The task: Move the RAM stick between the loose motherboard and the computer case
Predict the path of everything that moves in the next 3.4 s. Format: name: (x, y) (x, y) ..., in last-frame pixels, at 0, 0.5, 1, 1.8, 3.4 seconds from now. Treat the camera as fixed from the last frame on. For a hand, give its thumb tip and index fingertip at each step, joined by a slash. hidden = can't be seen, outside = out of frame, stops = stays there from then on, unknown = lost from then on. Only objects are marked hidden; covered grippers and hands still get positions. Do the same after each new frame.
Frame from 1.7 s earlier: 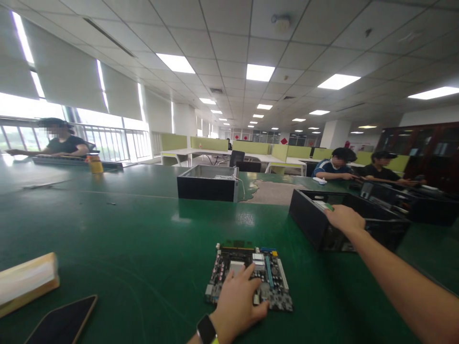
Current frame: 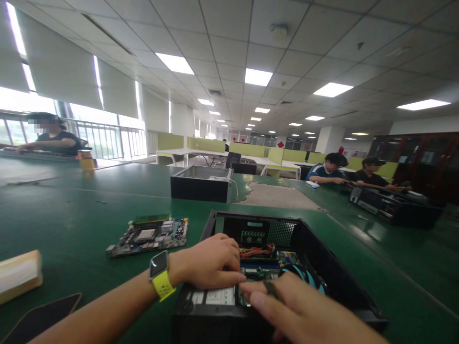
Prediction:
open black computer case with blue fan: (265, 272) (258, 280) stops
left hand: (245, 281)/(236, 293) (252, 273)/(247, 266) (250, 279)/(244, 269) (235, 276)/(236, 270) (238, 280)/(236, 270)
right hand: (252, 297)/(248, 310) (264, 274)/(258, 264) (264, 276)/(264, 264) (269, 257)/(264, 256) (271, 256)/(268, 254)

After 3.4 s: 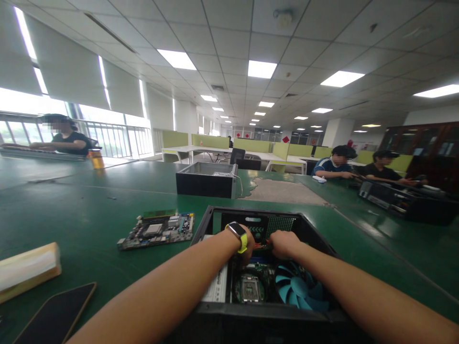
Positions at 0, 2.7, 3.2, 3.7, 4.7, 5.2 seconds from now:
left hand: (242, 272)/(241, 263) (252, 274)/(245, 264) unknown

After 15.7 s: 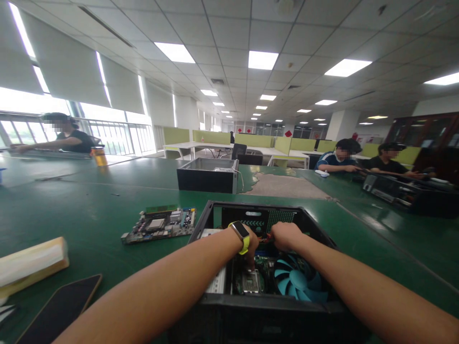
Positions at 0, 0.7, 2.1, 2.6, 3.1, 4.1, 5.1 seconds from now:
loose motherboard: (161, 226) (161, 226) (161, 226) (158, 227) (159, 225) (161, 226) (221, 251)
open black computer case with blue fan: (263, 268) (263, 268) (261, 267) (268, 261) (266, 262) (341, 214) (340, 214)
green RAM stick: hidden hidden (268, 216) (138, 284) (242, 243) (311, 216) (246, 231)
left hand: (248, 278)/(249, 259) (251, 277)/(250, 257) (257, 205)/(256, 207) (181, 217)/(176, 208) (178, 232)/(173, 222) (179, 230)/(173, 222) (235, 269)/(237, 260)
right hand: (278, 242)/(275, 240) (279, 243)/(276, 239) (269, 219)/(273, 224) (142, 331)/(144, 312) (166, 318)/(175, 305) (313, 229)/(309, 227) (256, 234)/(251, 227)

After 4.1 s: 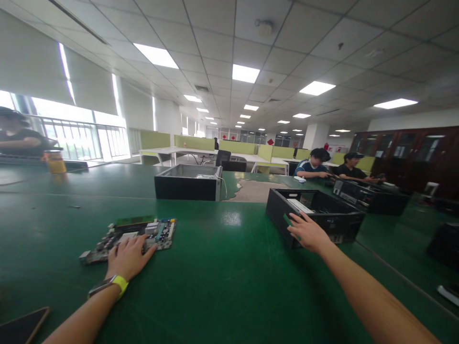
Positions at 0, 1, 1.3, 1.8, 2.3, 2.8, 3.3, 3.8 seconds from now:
loose motherboard: (133, 242) (201, 263) (235, 293) (238, 298) stops
green RAM stick: (134, 222) (134, 222) (134, 222) (240, 256) (233, 256) (234, 250) (234, 248) (235, 252)
green RAM stick: (289, 221) (228, 239) (245, 238) (257, 250) (252, 257) (256, 254) (261, 247) (261, 248)
left hand: (154, 244)/(148, 237) (216, 282)/(219, 271) (262, 333)/(259, 314) (234, 275)/(233, 262) (225, 264)/(218, 246) (228, 258)/(220, 242) (217, 240)/(216, 239) (217, 251)/(218, 246)
right hand: (292, 233)/(288, 232) (238, 242)/(233, 236) (242, 245)/(239, 240) (251, 255)/(251, 250) (249, 257)/(250, 255) (248, 254)/(250, 251) (255, 251)/(255, 252) (256, 251)/(255, 252)

